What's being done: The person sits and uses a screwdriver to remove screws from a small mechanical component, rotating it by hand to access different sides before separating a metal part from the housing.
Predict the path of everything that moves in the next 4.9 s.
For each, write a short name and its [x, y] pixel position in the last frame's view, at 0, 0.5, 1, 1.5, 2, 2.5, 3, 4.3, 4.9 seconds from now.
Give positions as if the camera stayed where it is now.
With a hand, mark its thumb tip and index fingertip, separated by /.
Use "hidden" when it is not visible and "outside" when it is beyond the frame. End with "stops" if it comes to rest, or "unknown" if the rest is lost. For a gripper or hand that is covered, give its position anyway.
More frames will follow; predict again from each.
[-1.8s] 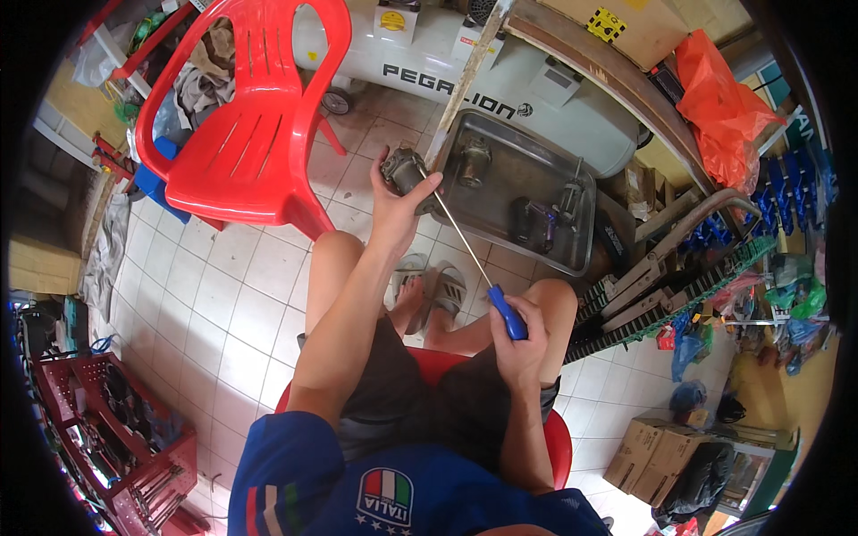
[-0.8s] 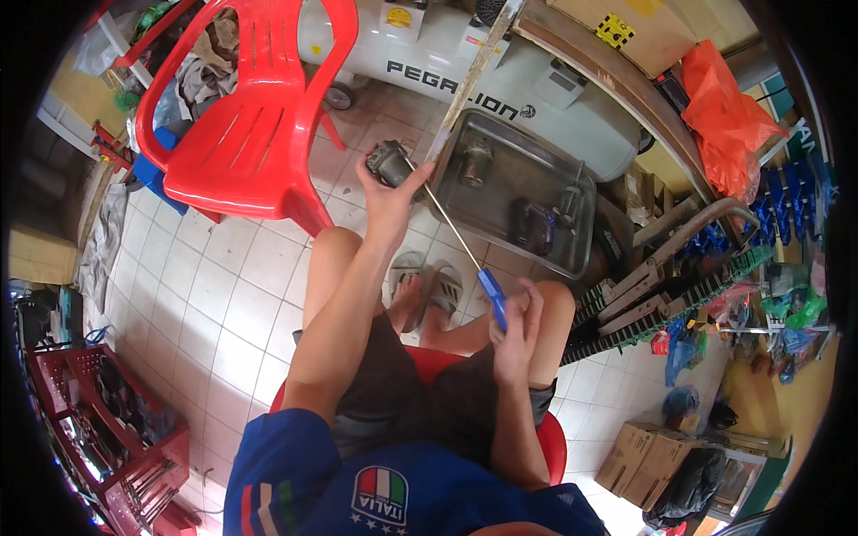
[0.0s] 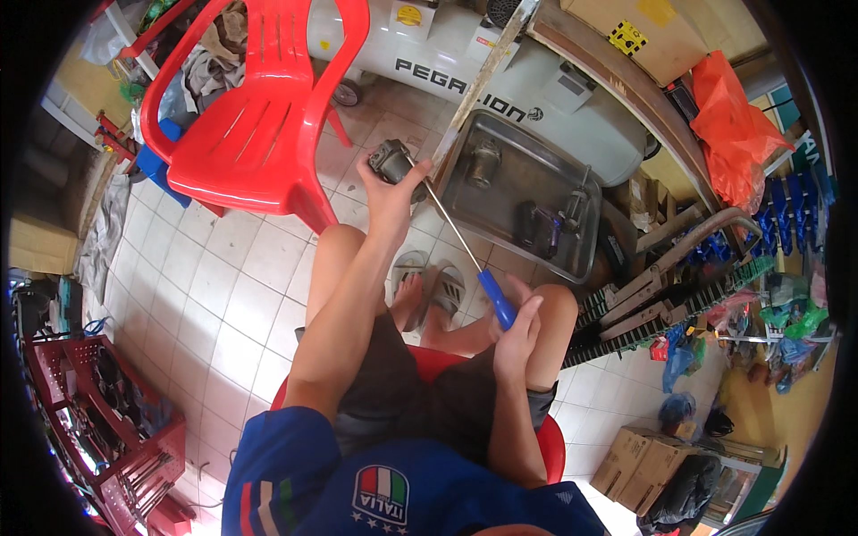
grey metal starter motor: [394, 163] [397, 165] [393, 165] [393, 166] [372, 162] [358, 156] [346, 155] [371, 156] [374, 155]
blue-handled screwdriver: [469, 253] [473, 249] [477, 245] [477, 246] [447, 228] [428, 241] [396, 262] [405, 236] [406, 242]
left hand: [425, 163]/[382, 148] [424, 167]/[384, 150] [421, 164]/[381, 150] [422, 165]/[381, 151] [383, 145]/[364, 136] [350, 134]/[357, 127] [334, 138]/[345, 130] [379, 138]/[377, 134] [379, 136]/[380, 131]
right hand: [509, 299]/[519, 277] [523, 296]/[526, 276] [528, 293]/[537, 269] [538, 285]/[547, 262] [586, 282]/[544, 238] [520, 256]/[519, 266] [479, 281]/[496, 283] [450, 308]/[470, 282] [499, 283]/[504, 268]

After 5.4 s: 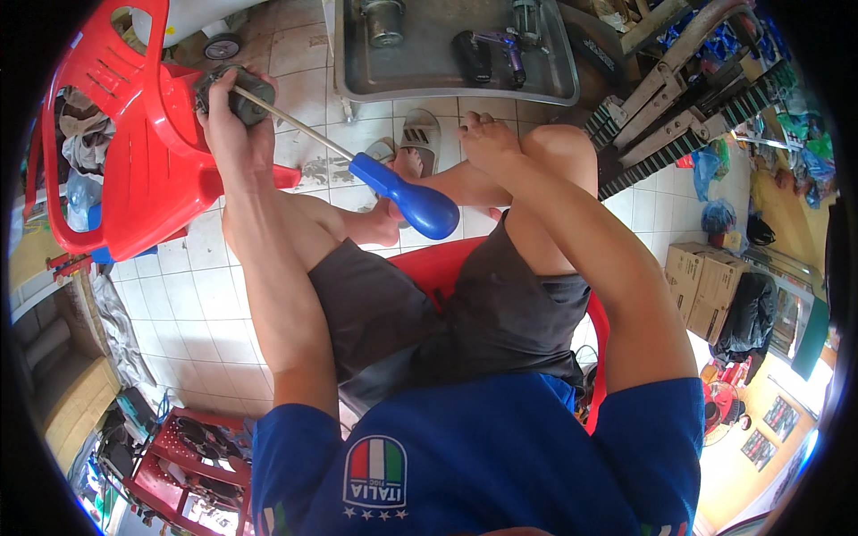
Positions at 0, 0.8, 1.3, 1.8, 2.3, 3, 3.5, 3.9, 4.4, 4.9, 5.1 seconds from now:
grey metal starter motor: [241, 94] [242, 95] [247, 93] [251, 94] [271, 97] [339, 37] [397, 11] [334, 28] [290, 72] [257, 114] [254, 109]
blue-handled screwdriver: [338, 150] [339, 153] [345, 152] [353, 153] [384, 152] [498, 131] [551, 108] [494, 111] [364, 133] [368, 150] [364, 153]
left hand: [230, 74]/[231, 72] [234, 73]/[234, 68] [236, 72]/[236, 68] [242, 73]/[243, 68] [263, 69]/[259, 68] [366, 23]/[318, 34] outside/[370, 10] [359, 3]/[302, 31] [216, 80]/[211, 83] [231, 73]/[223, 76] [229, 74]/[220, 78]
right hand: [472, 145]/[468, 134] [473, 145]/[459, 131] [479, 149]/[459, 136] [485, 150]/[473, 139] [484, 161]/[476, 144] [492, 150]/[485, 126] [503, 139]/[496, 109] [502, 132]/[495, 105] [501, 129]/[499, 106] [499, 136]/[494, 125] [495, 131]/[492, 123]

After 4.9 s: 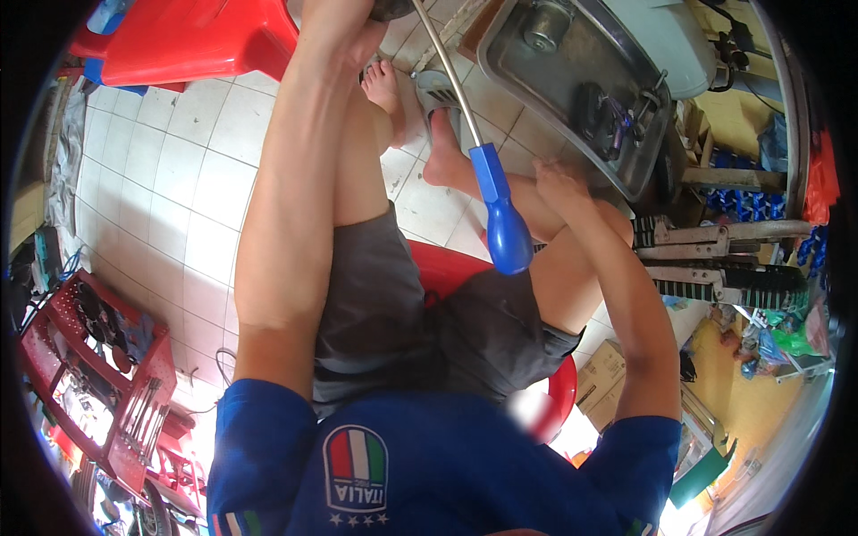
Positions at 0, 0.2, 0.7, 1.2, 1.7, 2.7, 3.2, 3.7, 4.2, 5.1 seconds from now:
grey metal starter motor: [389, 8] [393, 0] [528, 1] [588, 7] [593, 4] outside outside outside outside outside
blue-handled screwdriver: [473, 127] [471, 129] [605, 186] [625, 207] [624, 205] [487, 130] [429, 118] [486, 135] [509, 103] [489, 69]
left hand: outside outside [578, 19]/outside [622, 44]/outside [631, 49]/outside outside outside outside outside outside
right hand: [542, 177]/[542, 164] [541, 171]/[541, 161] [542, 167]/[545, 154] [548, 167]/[549, 154] [550, 169]/[550, 154] [488, 173]/[489, 156] [452, 207]/[475, 136] [524, 218]/[558, 181] [568, 179]/[592, 141] [561, 148]/[589, 102]

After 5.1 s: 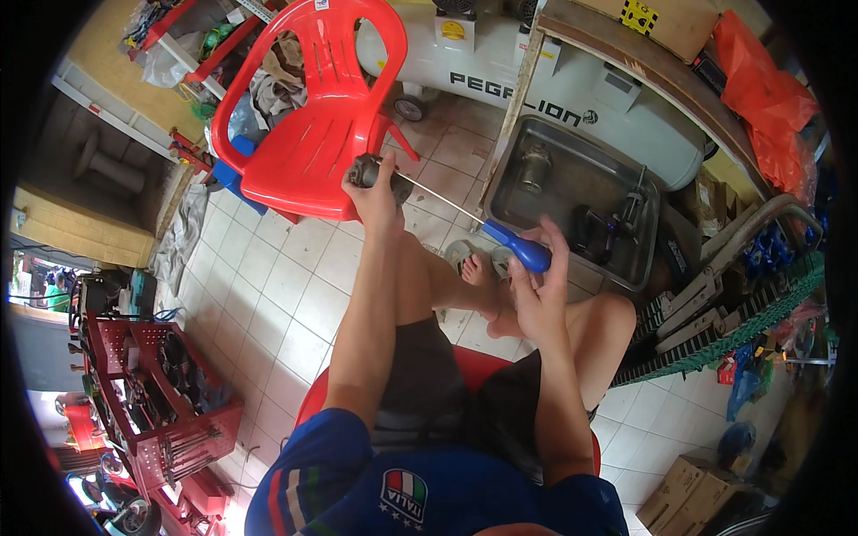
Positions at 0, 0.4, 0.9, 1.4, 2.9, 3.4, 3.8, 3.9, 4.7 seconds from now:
grey metal starter motor: [377, 177] [372, 174] [382, 174] [382, 169] [403, 134] [396, 138] stops
blue-handled screwdriver: [471, 216] [471, 217] [480, 224] [489, 217] [504, 174] [499, 184] [497, 186] [494, 189] [503, 173]
left hand: [393, 155]/[362, 162] [386, 154]/[351, 161] [399, 154]/[363, 160] [406, 152]/[365, 156] [430, 115]/[388, 118] [423, 121]/[375, 124] stops
right hand: [521, 252]/[537, 218] [534, 250]/[553, 214] [523, 261]/[549, 230] [541, 250]/[562, 223] [544, 203]/[560, 177] [541, 210]/[558, 184] [547, 200]/[551, 192] [539, 206]/[545, 196] [558, 198]/[570, 179]

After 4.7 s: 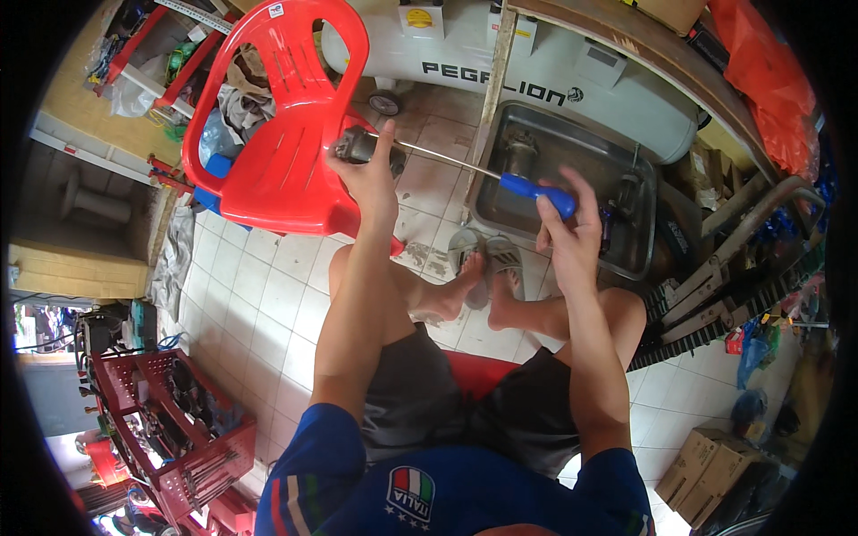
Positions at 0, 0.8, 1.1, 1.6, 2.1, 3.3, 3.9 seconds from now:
blue-handled screwdriver: [485, 172] [472, 185] [476, 188] [474, 181] [476, 176] [474, 187] [482, 176]
right hand: [548, 195]/[559, 170] [529, 211]/[540, 171] [547, 198]/[533, 189] [539, 199]/[539, 183] [536, 197]/[545, 174] [537, 204]/[543, 181] [550, 196]/[569, 161]

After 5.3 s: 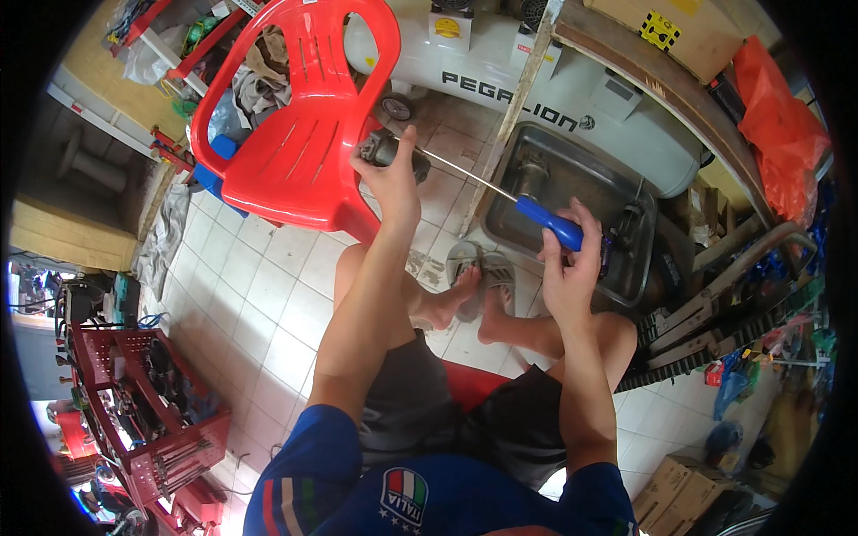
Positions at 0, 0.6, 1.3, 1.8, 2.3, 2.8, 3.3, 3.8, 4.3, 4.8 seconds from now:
grey metal starter motor: [390, 153] [375, 151] [382, 148] [380, 148] [389, 147] [392, 145] [397, 159] [446, 161] [553, 181] [558, 163]
blue-handled screwdriver: [499, 190] [473, 203] [472, 216] [479, 210] [477, 219] [484, 217] [554, 189] [560, 189] [618, 187] [631, 184]
left hand: [409, 132]/[369, 139] [393, 127]/[358, 137] [407, 127]/[366, 133] [406, 126]/[367, 133] [420, 129]/[373, 130] [419, 127]/[379, 130] [349, 130]/[418, 119] [480, 171]/[443, 125] [564, 196]/[553, 158] [567, 185]/[561, 141]
right hand: [552, 227]/[573, 199] [511, 248]/[526, 216] [503, 256]/[516, 219] [513, 252]/[531, 210] [498, 261]/[509, 230] [510, 255]/[520, 222] [577, 225]/[577, 210] [578, 221]/[579, 209] [623, 212]/[617, 212] [632, 208]/[623, 209]

